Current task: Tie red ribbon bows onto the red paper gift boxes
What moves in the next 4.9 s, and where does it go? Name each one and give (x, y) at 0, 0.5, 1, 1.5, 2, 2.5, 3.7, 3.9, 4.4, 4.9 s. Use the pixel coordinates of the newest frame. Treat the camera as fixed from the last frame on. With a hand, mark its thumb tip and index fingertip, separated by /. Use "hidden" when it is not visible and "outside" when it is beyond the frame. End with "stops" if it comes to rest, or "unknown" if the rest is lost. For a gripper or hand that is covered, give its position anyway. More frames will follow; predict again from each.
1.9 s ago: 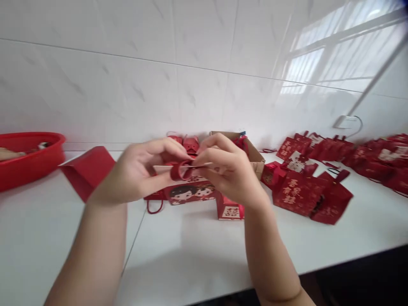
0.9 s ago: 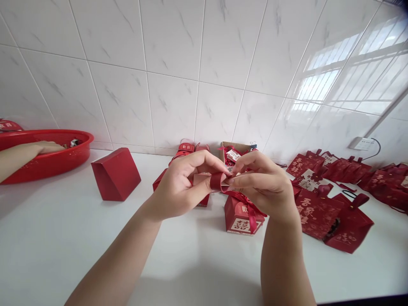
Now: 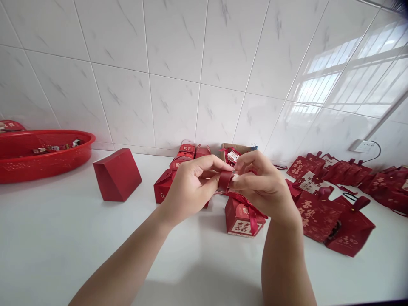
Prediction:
red and white gift box with cartoon couple: (214, 189) (216, 190) (213, 201) (216, 204) (216, 205) (211, 206) (230, 198) stops
left hand: (222, 177)/(232, 174) (224, 182)/(230, 173) (227, 195)/(233, 187) (238, 202)/(234, 197) (238, 203)/(239, 205) (224, 211)/(238, 215) (225, 196)/(238, 204) (226, 198)/(240, 207) (223, 187)/(234, 195) (225, 187)/(231, 179)
right hand: (236, 181)/(231, 194) (240, 180)/(233, 192) (244, 191)/(235, 206) (249, 203)/(237, 218) (250, 206)/(235, 223) (246, 210)/(235, 227) (237, 202)/(241, 194) (236, 205)/(242, 196) (231, 195)/(243, 190) (233, 184)/(244, 185)

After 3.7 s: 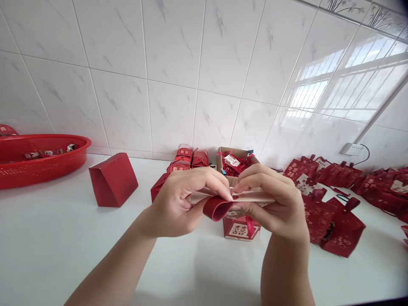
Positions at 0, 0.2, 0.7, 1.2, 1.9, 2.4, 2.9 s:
red and white gift box with cartoon couple: (226, 201) (227, 201) (224, 201) (225, 202) (220, 203) (211, 215) (212, 226)
left hand: (221, 199)/(234, 206) (223, 200)/(235, 209) (220, 190)/(230, 197) (221, 190)/(227, 182) (222, 183)/(223, 171) (219, 190)/(220, 180) (214, 209)/(219, 204)
right hand: (233, 205)/(236, 196) (232, 207)/(237, 198) (227, 198)/(239, 193) (229, 187)/(240, 188) (225, 185)/(234, 183) (237, 222)/(245, 197) (335, 289)/(382, 277)

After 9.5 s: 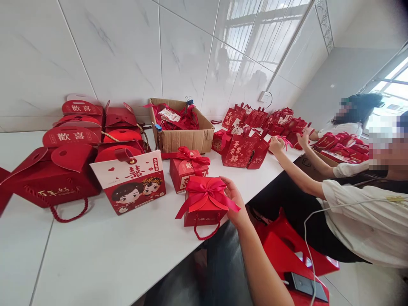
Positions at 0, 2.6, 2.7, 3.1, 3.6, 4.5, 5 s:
red gift box with large bow and rope handle: (205, 203) (216, 198) (211, 200) (194, 207) (188, 207) (189, 189) (186, 188)
small hexagonal red gift box with ribbon: (189, 169) (189, 169) (189, 169) (189, 169) (186, 163) (210, 160) (212, 160)
right hand: (216, 192)/(219, 178) (215, 220)/(232, 175) unknown

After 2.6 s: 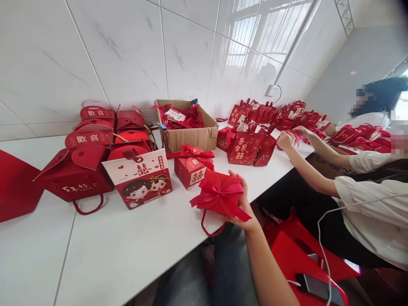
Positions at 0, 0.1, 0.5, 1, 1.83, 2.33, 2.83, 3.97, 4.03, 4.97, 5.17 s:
red gift box with large bow and rope handle: (220, 196) (216, 197) (198, 203) (192, 203) (193, 186) (190, 185) (189, 185) (191, 190) (190, 189) (211, 202) (211, 202)
small hexagonal red gift box with ribbon: (193, 167) (193, 167) (193, 167) (191, 161) (214, 158) (216, 158) stops

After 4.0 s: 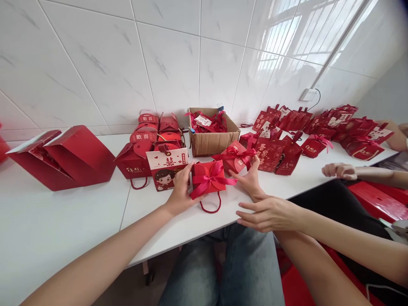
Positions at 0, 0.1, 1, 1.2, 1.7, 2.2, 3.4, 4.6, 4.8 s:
red and white gift box with cartoon couple: (168, 169) (168, 169) (168, 169) (168, 169) (168, 169) (175, 175) (177, 174) (180, 176) (181, 175)
red gift box with large bow and rope handle: (208, 178) (209, 178) (334, 138) stops
small hexagonal red gift box with ribbon: (237, 157) (238, 158) (236, 158) (236, 158) (236, 158) (236, 158) (236, 158) (250, 134) (251, 131)
left hand: (206, 194)/(194, 163) (207, 195)/(194, 163) (216, 215)/(218, 196) (210, 201)/(206, 202) (154, 166)/(143, 155) (173, 185)/(169, 166) (173, 187)/(171, 169) (181, 184)/(178, 177) (183, 180)/(180, 178)
right hand: (251, 182)/(252, 170) (248, 178)/(253, 162) unknown

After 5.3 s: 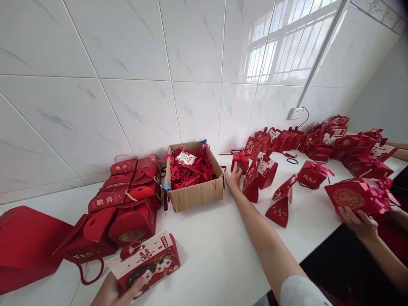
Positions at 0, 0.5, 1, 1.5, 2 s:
small hexagonal red gift box with ribbon: (240, 162) (243, 151) stops
tapered red gift box with gold characters: (251, 181) (254, 181) (242, 172) (234, 154) (229, 150)
right hand: (228, 173)/(235, 164) (228, 180)/(223, 176) (239, 174)/(242, 169) (233, 161)/(238, 161) (236, 167)/(236, 163)

